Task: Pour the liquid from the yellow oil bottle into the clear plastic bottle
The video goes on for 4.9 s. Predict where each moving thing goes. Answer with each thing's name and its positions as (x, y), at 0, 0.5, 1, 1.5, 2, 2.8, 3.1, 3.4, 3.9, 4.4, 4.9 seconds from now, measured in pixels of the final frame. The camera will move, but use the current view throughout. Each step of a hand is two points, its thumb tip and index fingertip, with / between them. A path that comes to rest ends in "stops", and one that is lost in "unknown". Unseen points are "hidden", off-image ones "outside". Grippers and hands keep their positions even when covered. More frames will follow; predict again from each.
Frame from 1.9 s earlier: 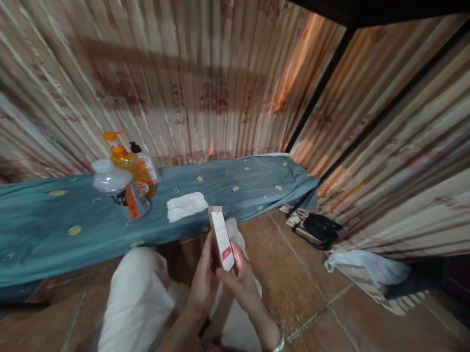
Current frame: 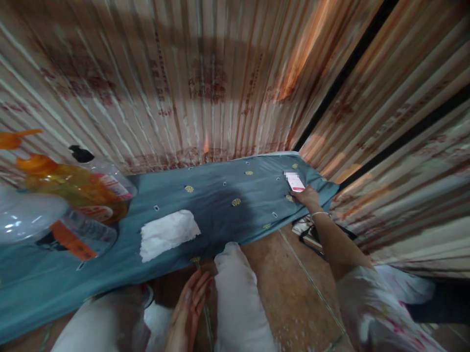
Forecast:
smartphone: (295, 182) (270, 203) (240, 250) (251, 246) (277, 216) (292, 180) (293, 184) stops
clear plastic bottle with orange tag: (55, 227) (55, 227) (55, 227) (55, 227) (55, 227) (55, 227) (55, 227) (55, 227) (55, 227) (72, 225) (76, 225)
white bottle cap: outside outside outside outside outside outside outside outside outside (10, 202) (12, 204)
left hand: (186, 285)/(198, 273) (213, 255)/(222, 242) (218, 253)/(224, 231) (231, 248)/(236, 229) (240, 250)/(241, 228) (186, 263)/(196, 248) (176, 273)/(189, 251) (131, 294)/(125, 261) (77, 227)/outside (102, 227)/(46, 219) (101, 228)/(56, 220)
right hand: (290, 193)/(302, 188) (277, 219)/(277, 216) (234, 289)/(268, 253) (244, 283)/(279, 251) (269, 241)/(291, 220) (286, 186)/(297, 183) (262, 199)/(270, 191) (209, 219)/(214, 202) (115, 237)/(128, 214) outside/(37, 199) (4, 210)/(36, 211)

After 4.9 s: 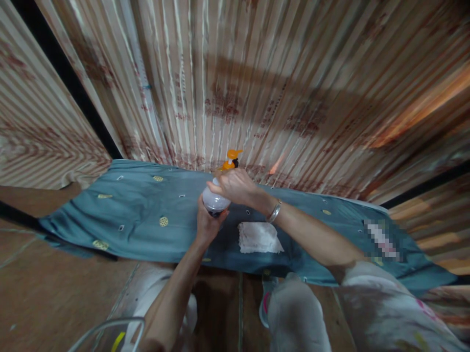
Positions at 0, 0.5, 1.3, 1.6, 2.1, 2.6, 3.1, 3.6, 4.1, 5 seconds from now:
right hand: (215, 184)/(213, 187) (206, 185)/(215, 183) (213, 185)/(216, 180) (211, 183)/(218, 181) (211, 183)/(217, 173) (213, 182)/(220, 167) (214, 182)/(220, 165) (214, 181)/(221, 162) (214, 180)/(220, 160) (217, 184)/(214, 162)

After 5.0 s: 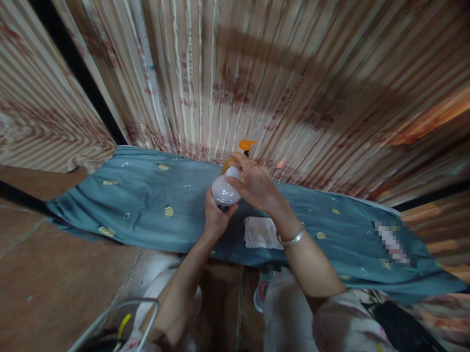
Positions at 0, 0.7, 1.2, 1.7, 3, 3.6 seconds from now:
white bottle cap: (233, 174) (231, 174) (232, 175) (232, 173) (239, 230) (239, 230)
yellow oil bottle: (228, 165) (228, 165) (228, 165) (228, 165) (228, 165) (236, 170)
left hand: (237, 205)/(215, 185) (236, 205)/(215, 186) (236, 205)/(216, 186) (237, 205)/(215, 185) (236, 206)/(209, 182) (233, 208)/(197, 181)
right hand: (226, 176)/(224, 153) (225, 178)/(227, 169) (225, 178)/(225, 168) (228, 176)/(226, 170) (244, 201)/(248, 187) (226, 164)/(231, 155)

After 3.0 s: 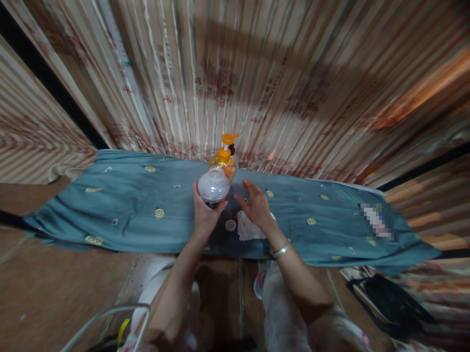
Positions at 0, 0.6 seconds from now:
left hand: (227, 201)/(197, 180) (224, 203)/(184, 180)
right hand: (234, 196)/(238, 182) (212, 160)/(217, 151)

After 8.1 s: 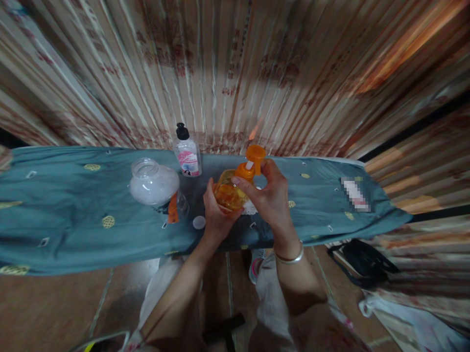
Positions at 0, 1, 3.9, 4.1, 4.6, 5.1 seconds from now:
orange pump dispenser: (252, 161) (253, 163) (266, 159) (233, 167) (213, 180) hidden
left hand: (244, 208)/(210, 179) (243, 208)/(210, 180) (234, 211)/(206, 184) (233, 217)/(207, 190) stops
right hand: (233, 175)/(246, 168) (231, 175)/(245, 165) (261, 162)/(271, 149) (234, 169)/(230, 163) (213, 181)/(207, 181) unknown

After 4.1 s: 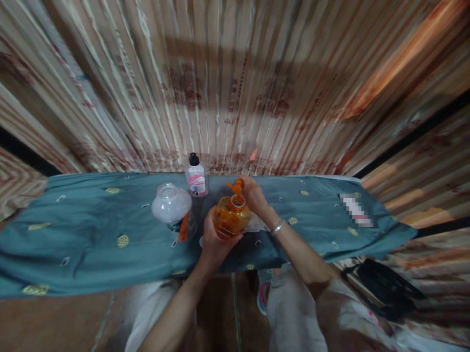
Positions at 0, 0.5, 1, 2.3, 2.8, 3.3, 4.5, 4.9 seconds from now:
yellow oil bottle: (232, 217) (235, 218) (235, 216) (233, 214) (227, 210) (233, 212) (269, 200) (274, 200)
orange pump dispenser: (237, 187) (219, 199) hidden (275, 203) (276, 200) (276, 200) hidden hidden
left hand: (239, 234)/(215, 209) (241, 236)/(217, 209) (240, 235)/(217, 208) (239, 232)/(215, 206) (238, 226)/(210, 201) (242, 227)/(208, 200) (226, 238)/(214, 219) (215, 243)/(218, 234)
right hand: (239, 188)/(235, 183) (219, 200)/(214, 200) unknown

